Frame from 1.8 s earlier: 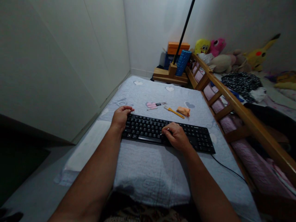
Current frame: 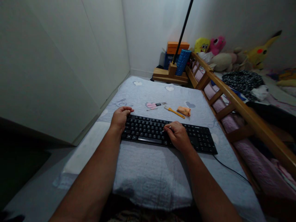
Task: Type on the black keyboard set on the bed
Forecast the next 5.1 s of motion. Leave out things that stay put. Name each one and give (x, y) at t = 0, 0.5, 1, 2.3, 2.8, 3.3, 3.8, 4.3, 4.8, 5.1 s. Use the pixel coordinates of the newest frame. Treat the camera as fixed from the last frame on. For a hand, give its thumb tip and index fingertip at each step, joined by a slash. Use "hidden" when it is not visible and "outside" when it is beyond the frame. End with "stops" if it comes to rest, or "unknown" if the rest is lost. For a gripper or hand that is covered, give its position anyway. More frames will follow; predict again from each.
small white cotton swab: (167, 128) (164, 129) (164, 131) (167, 128) (165, 128) (163, 130) (164, 129) (162, 128) stops
right hand: (166, 128)/(163, 130) (163, 129)/(161, 130) (162, 131)/(160, 133) (166, 128)/(164, 131) (163, 129)/(161, 130) (163, 130)/(160, 132) (163, 129)/(160, 130) (161, 128)/(159, 129) (158, 129)/(156, 130) (159, 129)/(156, 130)

